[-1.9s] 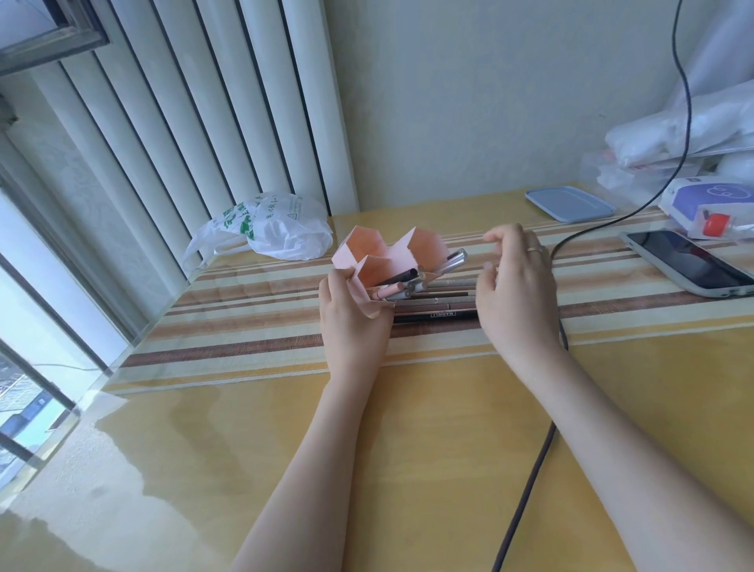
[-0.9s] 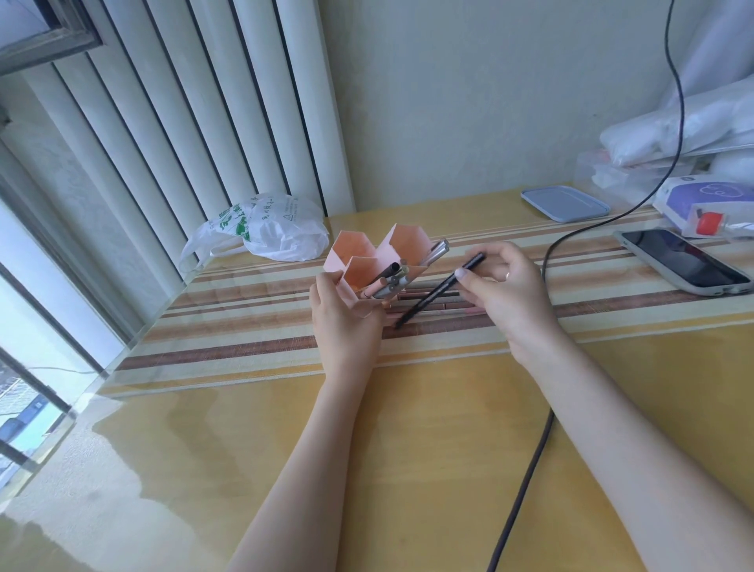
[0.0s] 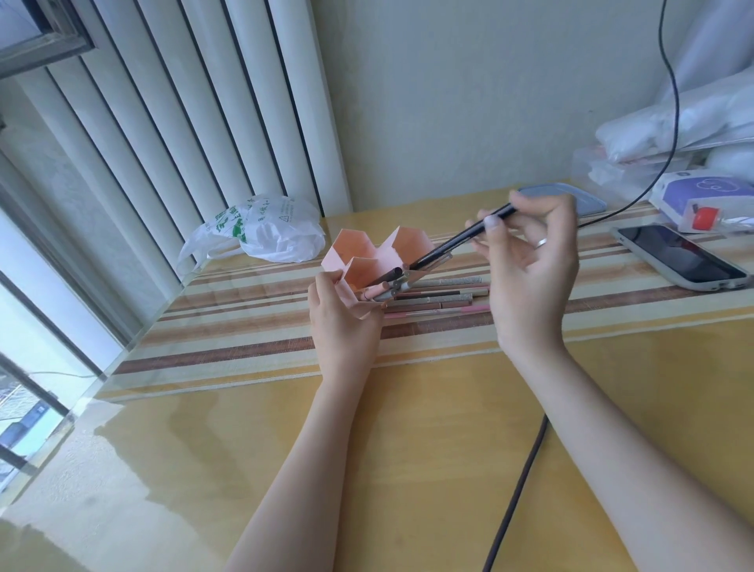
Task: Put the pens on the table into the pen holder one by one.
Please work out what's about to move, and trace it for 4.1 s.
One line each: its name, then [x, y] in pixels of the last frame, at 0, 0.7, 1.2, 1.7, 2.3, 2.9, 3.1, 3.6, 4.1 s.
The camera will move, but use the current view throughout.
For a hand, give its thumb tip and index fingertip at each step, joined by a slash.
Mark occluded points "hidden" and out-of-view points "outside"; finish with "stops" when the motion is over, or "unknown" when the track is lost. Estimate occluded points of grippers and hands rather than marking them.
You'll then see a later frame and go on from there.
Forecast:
black pen: [464, 236] [428, 263] [417, 259] [417, 259] [419, 261] [419, 266] [423, 267] [417, 261] [416, 261]
thin pink and silver pen: [436, 311] [436, 311] [431, 316] [469, 257] [465, 234] [416, 272] [421, 272] [426, 255] [427, 254]
right hand: [493, 216]/[512, 209] [500, 269]/[493, 246] [484, 308]/[485, 300] [515, 227]/[515, 219] [525, 209]/[539, 203] [456, 247]/[451, 251] [465, 258]/[449, 255] [476, 300]/[470, 288] [472, 299]/[469, 296]

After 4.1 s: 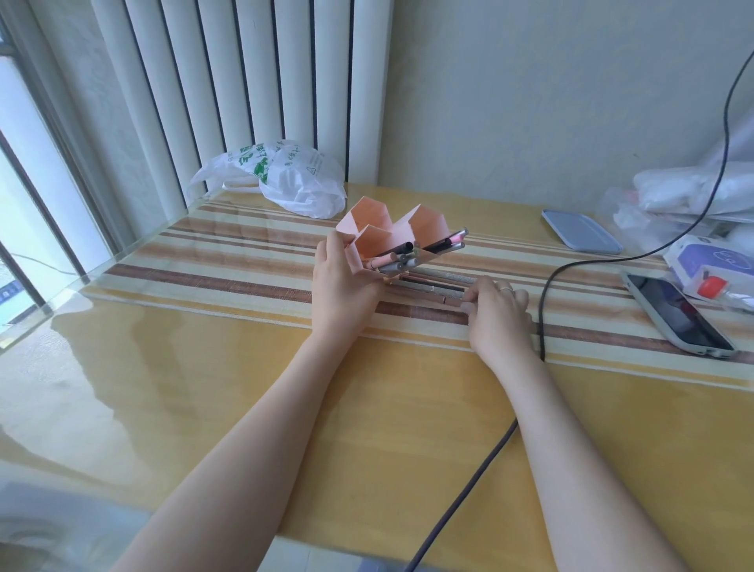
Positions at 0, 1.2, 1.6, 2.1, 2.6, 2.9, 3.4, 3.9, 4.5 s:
black pen: [437, 246] [450, 262] [439, 246] [425, 224] [420, 214] stops
thin pink and silver pen: [450, 242] hidden hidden [439, 215] [432, 205] stops
thick rose-pink pen: [429, 297] [444, 249] [394, 271] [365, 243] [359, 235] stops
silver patterned pen: hidden [435, 292] [435, 292] [435, 292] [429, 295] [437, 283] [447, 271] [437, 277] [430, 280]
left hand: [368, 273]/[358, 241] [374, 281]/[365, 241] [377, 276]/[364, 247] [386, 270]/[355, 250] [377, 269]/[353, 249] stops
right hand: [475, 300]/[472, 296] [508, 226]/[502, 220] [412, 276]/[415, 281] [492, 271]/[496, 252] [473, 300]/[462, 290] [466, 276]/[461, 275] [445, 256]/[444, 235] [437, 271]/[440, 261] [433, 265]/[432, 263]

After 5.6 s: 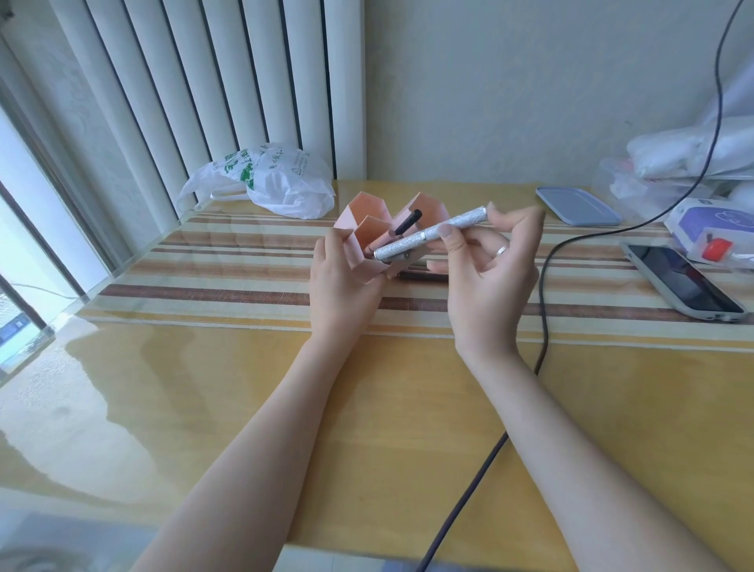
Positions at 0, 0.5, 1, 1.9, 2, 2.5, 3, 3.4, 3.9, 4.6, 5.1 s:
silver patterned pen: [430, 233] [388, 252] [376, 252] [376, 249] [376, 248] [375, 247] [375, 248] [371, 248] [381, 258] [372, 250] [369, 247]
brown pen with silver end: [424, 277] [424, 277] [424, 277] [424, 277] [424, 277] [439, 268] [478, 232] [479, 216] [440, 228] [402, 248] [397, 245]
right hand: [451, 223]/[491, 224] [418, 251]/[418, 257] [459, 253]/[437, 215] [484, 235]/[491, 200] [491, 261]/[487, 244] [478, 267]/[474, 263] [518, 215]/[548, 217] [499, 205]/[528, 222] [467, 209]/[494, 226] [508, 224]/[501, 207] [490, 286]/[480, 273]

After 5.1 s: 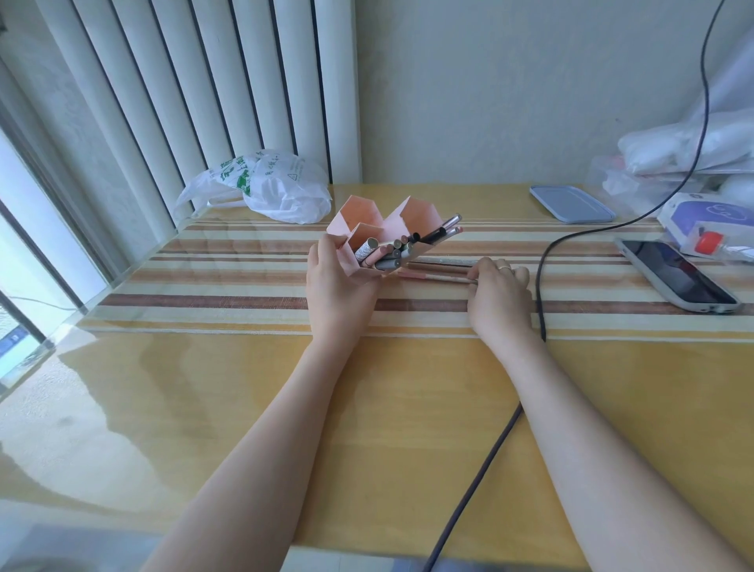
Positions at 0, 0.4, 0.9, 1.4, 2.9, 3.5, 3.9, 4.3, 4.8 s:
thin pink and silver pen: [438, 278] [438, 279] [432, 260] [507, 209] [429, 231] [430, 231] [429, 230] [430, 230] [435, 241]
beige-pink pencil: [439, 269] [439, 269] [439, 269] [439, 269] [439, 269] [437, 281] [437, 270] [438, 241] [456, 222]
right hand: [487, 285]/[477, 273] [483, 281]/[472, 277] [441, 245]/[447, 238] [533, 200]/[544, 193] [466, 270]/[472, 240] [492, 288]/[474, 273] [465, 267]/[467, 266] [475, 213]/[478, 212] [491, 206]/[511, 195]

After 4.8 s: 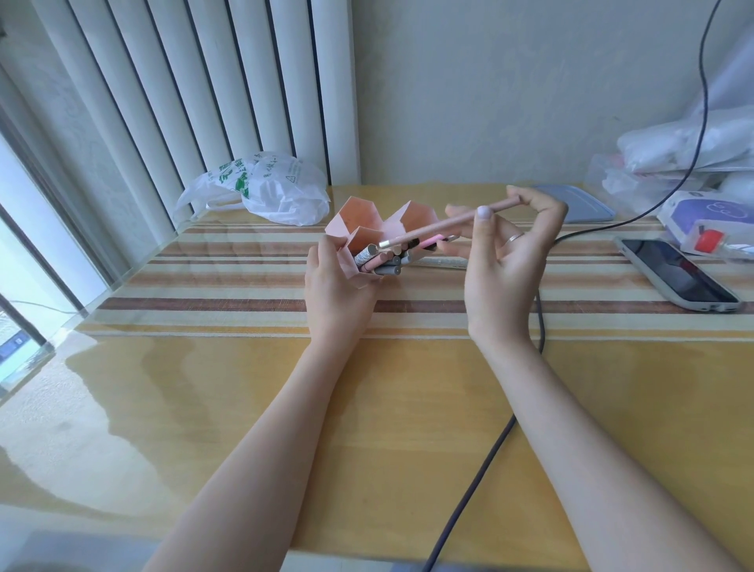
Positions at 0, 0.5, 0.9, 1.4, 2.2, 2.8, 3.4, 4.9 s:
pink hexagonal pen holder: [379, 235] [382, 236] [382, 235] [380, 235] [379, 234] [377, 234] [393, 237] [414, 267]
thin pink and silver pen: [432, 242] [436, 242] [438, 242] [432, 236] [431, 237] [425, 233] [445, 251] [434, 202]
beige-pink pencil: [450, 223] [395, 245] [380, 249] [376, 247] [376, 246] [374, 244] hidden [393, 222]
silver patterned pen: [441, 263] [441, 263] [441, 263] [441, 263] [429, 263] [448, 239] [468, 215] [387, 222]
left hand: [366, 276]/[348, 246] [372, 281]/[352, 244] [368, 278]/[352, 247] [369, 275]/[348, 247] [369, 277]/[351, 246] [369, 273]/[345, 247] [378, 283]/[360, 247] [396, 290]/[386, 270]
right hand: [488, 206]/[508, 195] [422, 245]/[413, 242] [489, 254]/[480, 191] [464, 287]/[476, 244] [435, 253]/[450, 228] [464, 222]/[489, 193] [494, 202]/[541, 200] [468, 252]/[456, 262]

